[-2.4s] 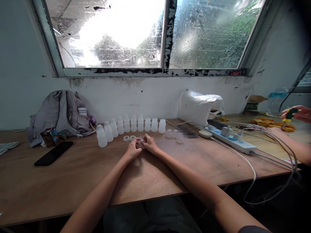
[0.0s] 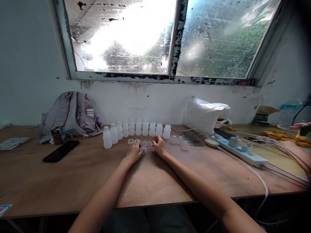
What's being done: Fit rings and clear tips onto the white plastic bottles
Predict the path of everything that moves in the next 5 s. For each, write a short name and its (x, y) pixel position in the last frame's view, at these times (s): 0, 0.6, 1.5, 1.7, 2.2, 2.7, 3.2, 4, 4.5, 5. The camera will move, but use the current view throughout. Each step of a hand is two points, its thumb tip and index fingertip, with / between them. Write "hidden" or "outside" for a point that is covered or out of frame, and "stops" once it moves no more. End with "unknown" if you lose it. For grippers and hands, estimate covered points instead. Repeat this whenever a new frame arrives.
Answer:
white plastic bottle: (152, 130) (152, 130) (151, 143) (150, 145) stops
white screw ring: (143, 150) (143, 151) (143, 142) (144, 141) (145, 142) (145, 143) stops
clear silicone tip: (145, 150) (144, 151) (140, 141) (141, 140) (141, 140) (141, 142) stops
left hand: (144, 150)/(142, 148) (144, 149)/(143, 148) (141, 140)/(142, 141) (142, 139)/(142, 140) (143, 140)/(142, 140) stops
right hand: (153, 141)/(152, 139) (154, 129)/(154, 125) (148, 147)/(150, 137) (147, 151)/(147, 139) (150, 150)/(148, 137) (150, 151)/(148, 138) (151, 152)/(148, 140) (152, 152)/(150, 143) stops

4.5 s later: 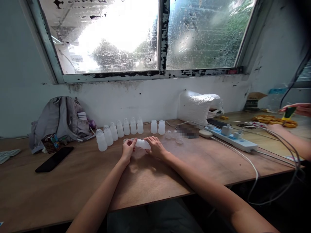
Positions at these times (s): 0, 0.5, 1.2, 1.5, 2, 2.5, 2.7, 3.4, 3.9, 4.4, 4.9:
white plastic bottle: (145, 145) (145, 144) (146, 145) (144, 145) (144, 147) (141, 154) (144, 155) (139, 152) (144, 157) stops
left hand: (136, 139)/(135, 142) (137, 141)/(136, 140) (138, 141)/(137, 140) (137, 140)/(134, 139) (136, 139)/(137, 140) (138, 138)/(138, 141) (138, 139)/(138, 139) (138, 142)/(137, 138) (141, 144)/(141, 141) stops
right hand: (147, 149)/(144, 141) (148, 149)/(145, 141) (148, 149)/(145, 142) (147, 149)/(144, 142) (144, 151)/(143, 144) (137, 152)/(136, 151) (141, 146)/(137, 156) (136, 160)/(135, 152) (144, 161)/(139, 159) (146, 161)/(139, 159) (146, 159)/(139, 159)

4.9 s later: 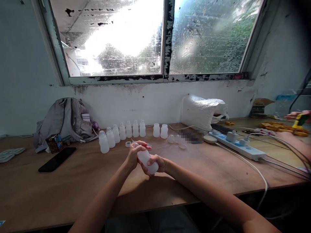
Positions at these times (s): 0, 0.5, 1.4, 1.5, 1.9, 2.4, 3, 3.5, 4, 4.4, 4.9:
white plastic bottle: (148, 162) (147, 150) (141, 150) (141, 150) (141, 152) (141, 151) (142, 152) (144, 154) (146, 154) (142, 126) (144, 131)
white screw ring: hidden (146, 138) (143, 139) (143, 139) (149, 146) (148, 147) (149, 149) (152, 152) (154, 150) (150, 122) (146, 122)
clear silicone tip: hidden (146, 134) (145, 135) (145, 135) (152, 144) (152, 145) (153, 147) hidden hidden hidden hidden
clear dome cap: (183, 145) (183, 145) (180, 144) (180, 142) (157, 141) (152, 145) (153, 147) (154, 152) (156, 149) (152, 119) (147, 119)
left hand: (145, 148)/(147, 145) (146, 143)/(147, 142) (144, 145)/(140, 142) (143, 145)/(140, 142) (143, 147)/(142, 145) (144, 148)/(143, 146) (143, 149)/(143, 146) (139, 146)/(141, 148) (141, 145)/(142, 148) (138, 117)/(139, 119) (141, 129)/(140, 128)
right hand: (149, 163)/(142, 163) (149, 141)/(142, 147) (179, 141)/(181, 138) (176, 139)/(177, 137) (160, 136)/(160, 137) (155, 140)/(156, 141) (154, 141)/(155, 143) (155, 145)/(154, 150) (156, 142)/(156, 147) (152, 115)/(150, 118) (146, 116)/(146, 117)

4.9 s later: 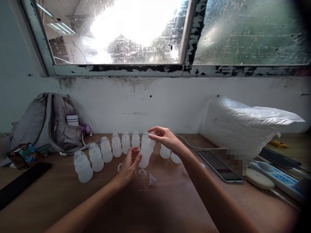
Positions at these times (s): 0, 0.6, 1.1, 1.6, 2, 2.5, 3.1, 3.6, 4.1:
white plastic bottle: (146, 153) (155, 148) stops
white screw ring: (150, 140) (156, 139) stops
white screw ring: (131, 169) (133, 169) (133, 169) (133, 168) (134, 169) (147, 177) (145, 180) (147, 183) (150, 186)
clear silicone tip: (152, 180) (152, 180) (152, 180) (151, 175) (151, 171) (153, 178) (148, 179) (150, 182) (151, 185)
left hand: (139, 155)/(139, 149) (133, 172)/(135, 167) (133, 171)/(134, 168) (133, 172)/(134, 170) (135, 172)/(135, 172) (147, 185)/(147, 175) (146, 187)/(145, 175) (149, 192)/(150, 178) (151, 198)/(154, 181)
right hand: (150, 135)/(149, 133) (156, 138)/(154, 134) (156, 137)/(155, 132) (152, 181)/(147, 180) (157, 172)/(151, 168) (153, 181)/(150, 177) (147, 183)/(147, 176) (151, 185)/(149, 173) (150, 185)/(150, 182)

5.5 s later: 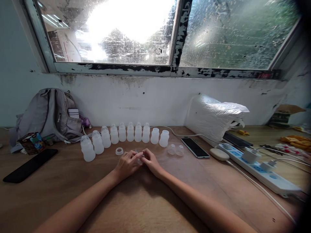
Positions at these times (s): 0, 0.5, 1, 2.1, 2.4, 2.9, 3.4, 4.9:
white plastic bottle: (155, 137) (155, 137) (155, 137) (154, 137) (153, 142) (135, 160) (135, 162) (134, 165)
white screw ring: (139, 158) (140, 157) (140, 158) (134, 159) (132, 152) (133, 147) (135, 151) (139, 149)
clear silicone tip: (141, 158) (142, 156) hidden (137, 159) (135, 153) (132, 144) (136, 149) (141, 144)
left hand: (141, 165)/(143, 154) (135, 161)/(144, 157) (138, 162)/(140, 159) (136, 160)/(137, 157) (133, 151)/(131, 148) (134, 146)/(131, 143) (137, 152)/(135, 147) (139, 156)/(141, 151)
right hand: (141, 158)/(143, 157) (144, 151)/(143, 152) (141, 153)/(141, 156) (155, 135)/(155, 132) (152, 136)/(152, 135) (136, 157)/(135, 144) (140, 159)/(135, 147) (143, 143)/(140, 143)

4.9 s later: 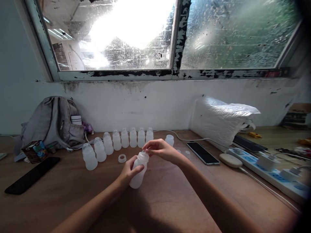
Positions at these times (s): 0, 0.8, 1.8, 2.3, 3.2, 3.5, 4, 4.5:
white plastic bottle: (138, 175) (134, 178) (131, 170) (133, 176) (136, 172) (136, 170) (140, 168) (138, 166)
white screw ring: (143, 157) (144, 160) (138, 152) (139, 157) (140, 161) (138, 159) (144, 161) (142, 159)
clear silicone tip: (144, 152) (146, 154) (140, 147) (141, 151) (142, 158) (141, 155) (148, 157) (146, 154)
clear dome cap: (178, 153) (178, 153) (178, 153) (178, 153) (178, 153) (178, 153) (176, 155) (154, 147)
left hand: (143, 165)/(145, 160) (137, 159)/(146, 169) (139, 155)/(142, 160) (142, 165)/(145, 163) (143, 173)/(142, 162) (143, 168)/(139, 159) (145, 173)/(143, 162) (144, 172)/(142, 161)
right hand: (147, 151)/(144, 151) (146, 153)/(148, 155) (144, 149)/(142, 147) (142, 153)/(136, 152) (133, 161)/(134, 160) (132, 158)/(133, 155) (173, 149)/(177, 147) (160, 147)/(157, 143)

